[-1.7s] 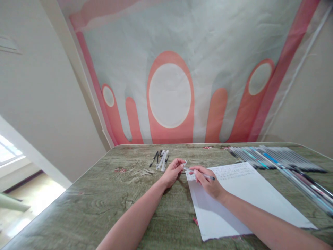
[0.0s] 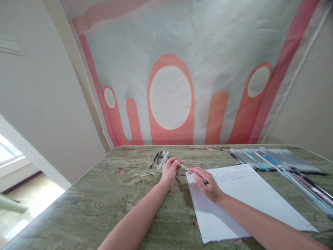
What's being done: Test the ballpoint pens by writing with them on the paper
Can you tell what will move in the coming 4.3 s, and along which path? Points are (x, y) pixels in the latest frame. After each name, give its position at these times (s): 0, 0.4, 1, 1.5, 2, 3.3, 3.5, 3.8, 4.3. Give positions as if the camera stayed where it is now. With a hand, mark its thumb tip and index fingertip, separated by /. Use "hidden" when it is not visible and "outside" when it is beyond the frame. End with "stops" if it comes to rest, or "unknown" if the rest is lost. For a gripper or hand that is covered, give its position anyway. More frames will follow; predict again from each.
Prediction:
clear ballpoint pen with black end: (193, 173) (193, 172) (194, 177) (196, 178) (191, 175) (290, 178) (290, 178) hidden hidden
white sheet of paper with handwriting: (241, 200) (241, 200) (241, 200) (241, 200) (241, 200) (241, 200) (241, 200) (237, 201) (231, 206)
small clear pen cap: (177, 162) (180, 162) (183, 163) (184, 163) (181, 165) hidden hidden hidden hidden
left hand: (178, 160)/(177, 159) (181, 162)/(180, 160) (182, 162)/(181, 159) (183, 162)/(182, 159) (179, 161)/(177, 160) (193, 175)/(192, 168) (198, 186)/(195, 169) (197, 192)/(194, 169) (196, 192)/(194, 170)
right hand: (195, 176)/(187, 170) (194, 176)/(187, 170) (194, 182)/(185, 175) (196, 182)/(187, 176) (192, 182)/(185, 174) (303, 194)/(300, 192) (300, 192)/(299, 190) (261, 184)/(257, 177) (244, 203)/(239, 186)

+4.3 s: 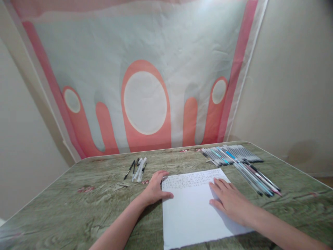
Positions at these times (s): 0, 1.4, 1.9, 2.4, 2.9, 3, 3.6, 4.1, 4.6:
white sheet of paper with handwriting: (200, 206) (205, 199) stops
clear ballpoint pen with black end: hidden hidden (142, 166) (143, 167) (151, 171) (151, 171) (154, 172) (153, 174) (151, 173)
thin pen ink refill: hidden hidden hidden hidden (154, 173) (155, 173) (155, 178) (155, 188) (155, 186)
left hand: (171, 198)/(170, 175) (140, 172)/(142, 169) (144, 175)/(145, 171) (145, 175)/(146, 175) (153, 179)/(153, 179) (154, 179)/(154, 179) (154, 178)/(154, 178) (151, 179)/(153, 179) (148, 178)/(150, 172)
right hand: (212, 199)/(209, 184) (202, 191)/(199, 182) (158, 178)/(156, 175) (158, 180)/(156, 181) (159, 179)/(156, 180) (159, 179)/(156, 180) (158, 179)/(154, 179) (158, 184)/(160, 186) (157, 187)/(158, 189)

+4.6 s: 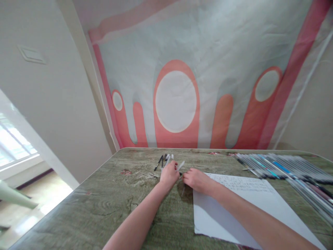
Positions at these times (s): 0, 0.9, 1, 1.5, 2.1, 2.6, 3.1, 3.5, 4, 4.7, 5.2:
clear ballpoint pen with black end: (179, 167) (170, 159) (170, 160) (175, 162) (176, 159) (175, 160) (176, 163) stops
thin pen ink refill: (184, 181) (187, 177) (187, 177) (191, 175) hidden hidden hidden hidden hidden hidden hidden
left hand: (176, 172)/(178, 166) (170, 160)/(170, 157) (171, 160)/(170, 157) (175, 162)/(177, 159) (175, 160)/(176, 159) (175, 161)/(176, 160) (177, 163)/(176, 162) stops
right hand: (186, 182)/(187, 184) (188, 179)/(182, 178) (188, 179)/(182, 177) (189, 176)/(184, 172) (188, 171)/(185, 163) (183, 180)/(177, 178) (188, 170)/(185, 170) (191, 166)/(189, 164) stops

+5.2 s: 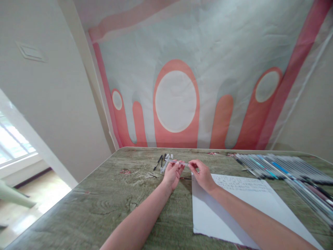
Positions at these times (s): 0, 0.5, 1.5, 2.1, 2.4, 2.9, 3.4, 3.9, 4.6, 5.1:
right hand: (190, 166)/(189, 164) (189, 167)/(188, 164) (191, 166)/(188, 165) (192, 165)/(192, 171) (192, 165)/(190, 167) (192, 165)/(191, 168) (192, 165)/(192, 170) stops

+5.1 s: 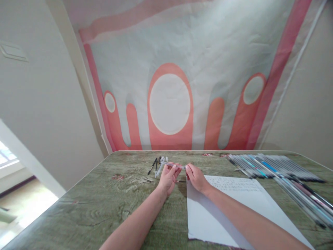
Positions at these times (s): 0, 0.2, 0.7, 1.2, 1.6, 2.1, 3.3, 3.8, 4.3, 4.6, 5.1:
clear ballpoint pen with black end: (173, 165) (174, 165) (174, 162) (188, 165) (217, 150) (267, 173) (269, 175) stops
left hand: (176, 166)/(173, 164) (177, 166)/(174, 164) (177, 164)/(174, 162) (189, 169)/(192, 167) (219, 225)/(226, 202) (215, 229)/(223, 205) unknown
right hand: (187, 167)/(187, 174) (188, 166)/(188, 173) (188, 162)/(187, 173) (190, 162)/(183, 161) (210, 149)/(210, 153) (254, 173)/(254, 173) (259, 175)/(259, 178) stops

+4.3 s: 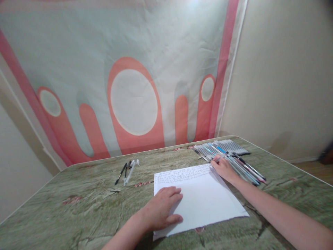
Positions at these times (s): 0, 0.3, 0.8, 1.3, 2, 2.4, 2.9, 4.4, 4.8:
clear ballpoint pen with black end: (220, 160) (221, 159) (221, 160) (221, 159) (221, 159) (215, 161) (176, 180) (174, 183) (174, 178)
small clear pen cap: hidden hidden hidden hidden hidden hidden hidden (137, 163) (155, 169)
right hand: (214, 161)/(214, 164) (214, 161)/(215, 163) (214, 161)/(215, 163) (214, 161)/(214, 163) (215, 161)/(215, 163) (207, 162)/(206, 162) (170, 182)/(167, 178) (168, 183)/(166, 184) (170, 180)/(168, 177)

